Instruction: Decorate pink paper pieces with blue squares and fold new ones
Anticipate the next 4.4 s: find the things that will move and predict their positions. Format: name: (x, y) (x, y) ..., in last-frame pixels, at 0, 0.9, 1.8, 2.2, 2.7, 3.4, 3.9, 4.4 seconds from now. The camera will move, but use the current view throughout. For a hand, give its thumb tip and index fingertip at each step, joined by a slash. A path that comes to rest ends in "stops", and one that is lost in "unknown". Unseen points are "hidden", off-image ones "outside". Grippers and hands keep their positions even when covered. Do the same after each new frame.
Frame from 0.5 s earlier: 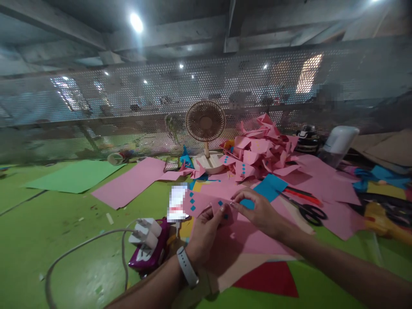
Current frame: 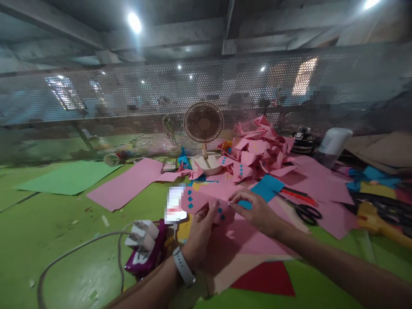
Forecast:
folded pink paper piece with blue squares: (206, 203) (266, 178) (265, 177) (244, 162) (241, 170) stops
left hand: (217, 203)/(222, 206) (216, 200)/(221, 207) (211, 201)/(214, 194) (212, 202)/(216, 197) (212, 199)/(216, 197) (210, 198)/(216, 211) (260, 272)/(267, 244) (266, 294)/(268, 248)
right hand: (232, 204)/(233, 206) (277, 171)/(277, 168) (266, 181)/(263, 183) (249, 149)/(249, 151) (243, 164)/(242, 164) (252, 210)/(252, 211) (275, 256)/(255, 221) (247, 241)/(228, 216)

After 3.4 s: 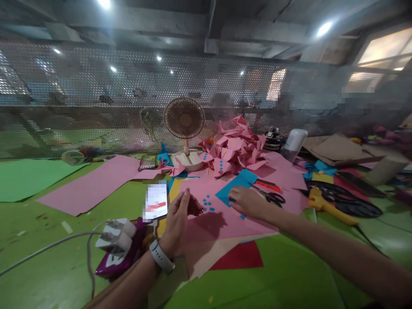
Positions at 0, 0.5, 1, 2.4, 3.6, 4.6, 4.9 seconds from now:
large pink paper sheet: (220, 213) (220, 213) (220, 213) (220, 213) (222, 215) (224, 219) (221, 222)
small narrow blue paper strip: (243, 215) (250, 207) hidden hidden hidden hidden hidden
bunch of tiny blue paper squares: (208, 203) (208, 203) (207, 203) (206, 186) (201, 179) (201, 183) (197, 181)
left hand: (192, 191)/(197, 204) (236, 252)/(243, 228) (241, 269)/(243, 231) (234, 248)/(234, 215) (218, 198)/(212, 183) (224, 221)/(225, 200) (218, 198)/(214, 184)
right hand: (231, 201)/(231, 202) (249, 238)/(233, 210) (226, 228)/(209, 208) (262, 240)/(242, 207) (265, 237)/(250, 224) (270, 241)/(267, 240) (269, 243)/(267, 243)

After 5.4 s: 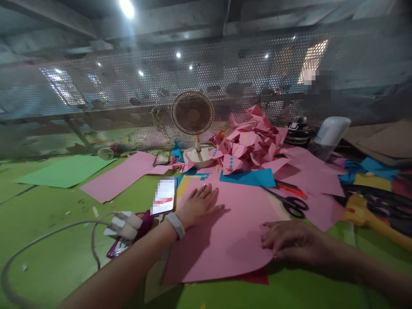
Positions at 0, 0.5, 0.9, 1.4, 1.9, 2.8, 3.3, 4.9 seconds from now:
large pink paper sheet: (223, 227) (221, 217) (220, 215) (219, 212) (217, 210) (218, 205) (219, 205) (222, 195)
left hand: (221, 209)/(219, 190) (251, 261)/(262, 255) (225, 227)/(223, 242) (230, 236)/(236, 221) (246, 295)/(247, 234) (222, 253)/(229, 222) (216, 246)/(229, 224) unknown
right hand: (278, 261)/(276, 261) (275, 253)/(266, 244) (266, 219)/(267, 222) (258, 206)/(256, 204) (260, 218)/(250, 204) (255, 247)/(238, 213) (256, 248)/(239, 214) (263, 255)/(246, 213)

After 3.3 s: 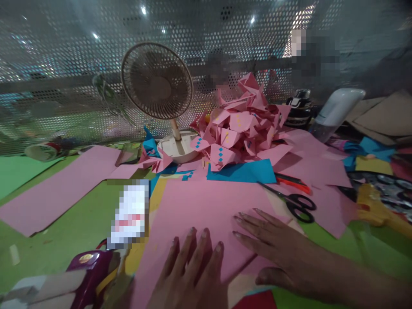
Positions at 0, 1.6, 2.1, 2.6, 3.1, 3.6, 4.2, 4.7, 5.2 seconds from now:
large pink paper sheet: (207, 225) (210, 217) (209, 217) (206, 220) (206, 228) (206, 227) (204, 224) stops
right hand: (263, 287)/(237, 236) outside/(247, 235) (279, 305)/(246, 233) (277, 308)/(244, 235) outside/(242, 245) (268, 291)/(241, 246) (259, 263)/(240, 242) (257, 264)/(239, 240) (260, 266)/(240, 244)

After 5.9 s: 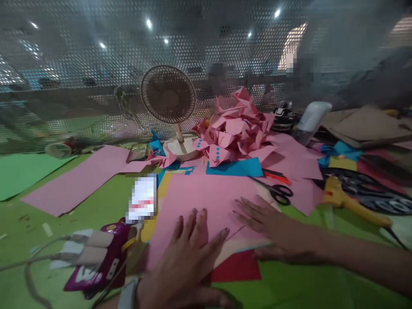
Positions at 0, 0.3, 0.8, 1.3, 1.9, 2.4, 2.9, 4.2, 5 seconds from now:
large pink paper sheet: (205, 211) (204, 212) (203, 217) (202, 219) (199, 224) (197, 221) (200, 217) stops
left hand: outside/(227, 231) outside/(228, 233) outside/(228, 234) outside/(228, 242) outside/(198, 273) outside/(192, 280) outside/(193, 274) (221, 266)/(211, 250) (216, 271)/(213, 246)
right hand: (259, 260)/(236, 215) (267, 242)/(252, 202) (240, 299)/(223, 231) (260, 276)/(243, 220) (263, 264)/(247, 220) (245, 282)/(226, 234) (265, 245)/(251, 209) (252, 233)/(239, 220) (261, 223)/(243, 222)

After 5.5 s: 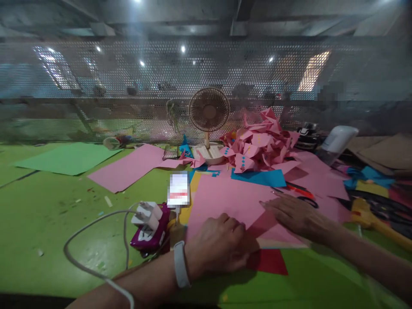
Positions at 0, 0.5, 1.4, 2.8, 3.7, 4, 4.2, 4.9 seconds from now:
large pink paper sheet: (230, 208) (244, 190) (250, 227) (230, 206) (231, 199) (233, 198) (234, 200) (232, 202)
left hand: (250, 255)/(243, 236) (226, 196)/(230, 196) (245, 238)/(249, 217) (226, 198)/(230, 195) (249, 248)/(244, 209) (233, 219)/(238, 202) (224, 218)/(228, 201) (225, 223)/(229, 204)
right hand: (280, 213)/(262, 209) (305, 182)/(328, 158) (281, 237)/(263, 222) (262, 204)/(262, 213) (267, 208)/(253, 194) (268, 234)/(252, 208) stops

